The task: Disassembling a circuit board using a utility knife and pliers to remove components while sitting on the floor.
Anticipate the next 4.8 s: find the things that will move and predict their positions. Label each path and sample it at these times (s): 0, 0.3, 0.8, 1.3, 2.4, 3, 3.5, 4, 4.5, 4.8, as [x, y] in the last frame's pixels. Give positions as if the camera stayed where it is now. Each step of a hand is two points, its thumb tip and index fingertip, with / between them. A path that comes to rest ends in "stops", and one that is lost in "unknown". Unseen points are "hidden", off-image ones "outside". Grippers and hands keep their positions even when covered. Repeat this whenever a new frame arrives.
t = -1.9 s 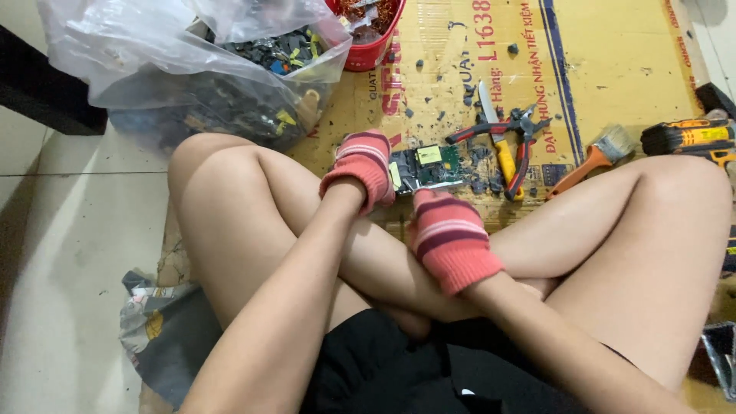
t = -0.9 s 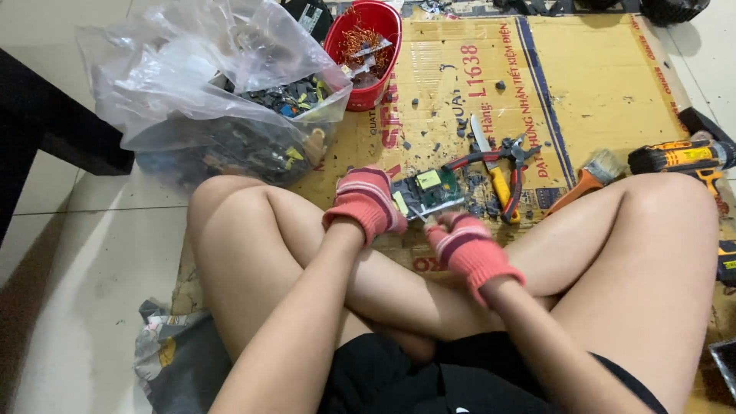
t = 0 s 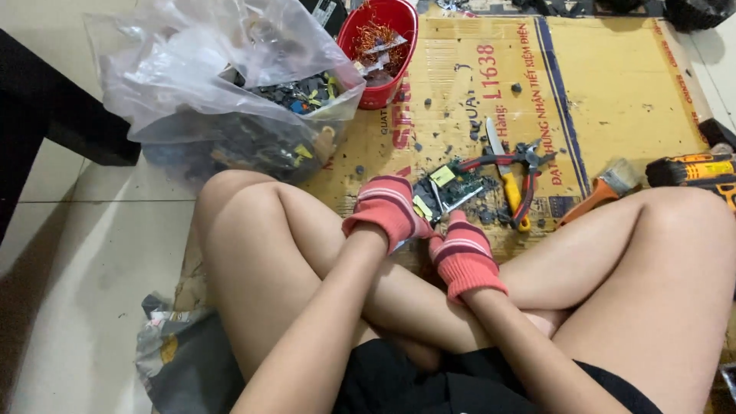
screwdriver with pale handle: [445, 219] [444, 219] [475, 218] [453, 221] [455, 218] [441, 215] [439, 221] stops
left hand: [436, 215]/[405, 186] [433, 213]/[402, 188] [424, 228]/[397, 199] [418, 207]/[410, 188] [432, 219]/[424, 205] [427, 217]/[416, 200] [427, 217]/[411, 198] [432, 217]/[412, 195] [428, 221]/[404, 199] [430, 222]/[402, 199]
right hand: [436, 230]/[449, 230] [440, 216]/[454, 225] [477, 227]/[477, 213] [450, 231]/[455, 220] [456, 224]/[456, 216] [439, 223]/[444, 214] [435, 224]/[442, 216] [430, 239]/[445, 225] [434, 240]/[446, 232] [441, 220]/[440, 240]

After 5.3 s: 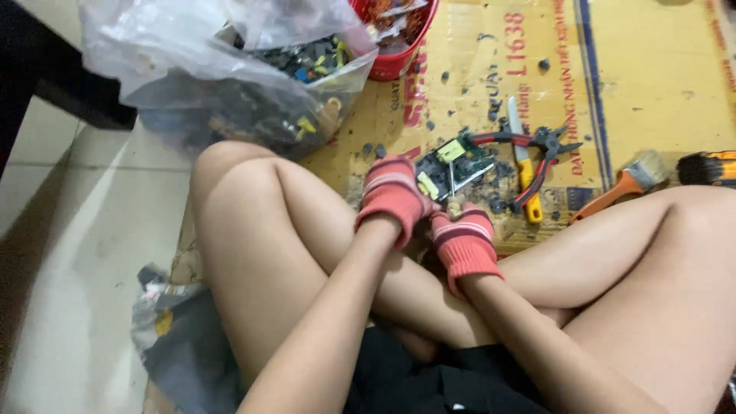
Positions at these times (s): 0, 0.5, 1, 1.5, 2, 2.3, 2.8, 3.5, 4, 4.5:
green circuit board: [429, 178] [430, 181] [425, 171] [425, 201] [421, 199] [415, 200] [410, 204] [425, 202] [421, 200] [418, 198]
screwdriver with pale handle: [453, 204] [480, 202] [472, 196] [514, 192] [468, 200] [435, 188] [465, 188] [474, 197] [470, 207] hidden
left hand: [442, 202]/[411, 171] [453, 191]/[420, 153] [433, 207]/[399, 165] [437, 217]/[412, 171] [410, 160]/[409, 159] [401, 168]/[391, 171] [398, 170]/[389, 172] [410, 172]/[400, 172] stops
right hand: [432, 219]/[455, 208] [462, 215]/[484, 205] [478, 205]/[478, 186] [514, 206]/[513, 184] [477, 210]/[470, 207] [468, 202]/[466, 211] [472, 200]/[464, 198] [481, 220]/[473, 195] [472, 226]/[480, 212] [443, 203]/[446, 216]

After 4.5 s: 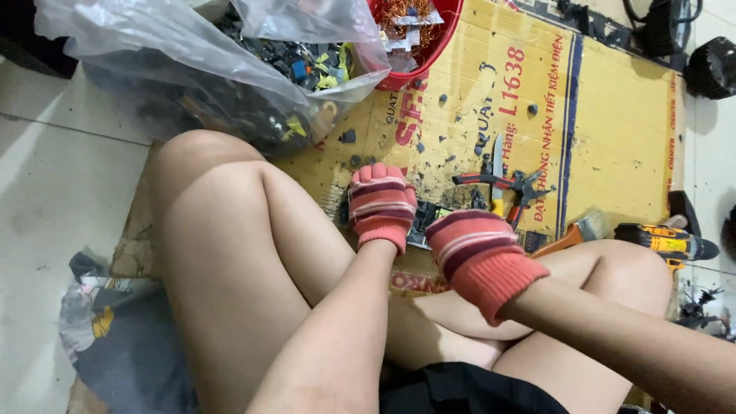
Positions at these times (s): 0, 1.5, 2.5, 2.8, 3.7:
green circuit board: [412, 219] [415, 224] [417, 224] [427, 227] [431, 223]
screwdriver with pale handle: hidden [452, 205] [478, 222] [491, 225] [516, 273]
left hand: [406, 191]/[395, 187] [409, 188]/[399, 185] [419, 178]/[405, 184] [468, 242]/[450, 207] [451, 257]/[447, 197]
right hand: [447, 245]/[447, 257] [468, 228]/[471, 222] [483, 242]/[473, 219] [487, 242]/[478, 214] [522, 276]/[519, 257]

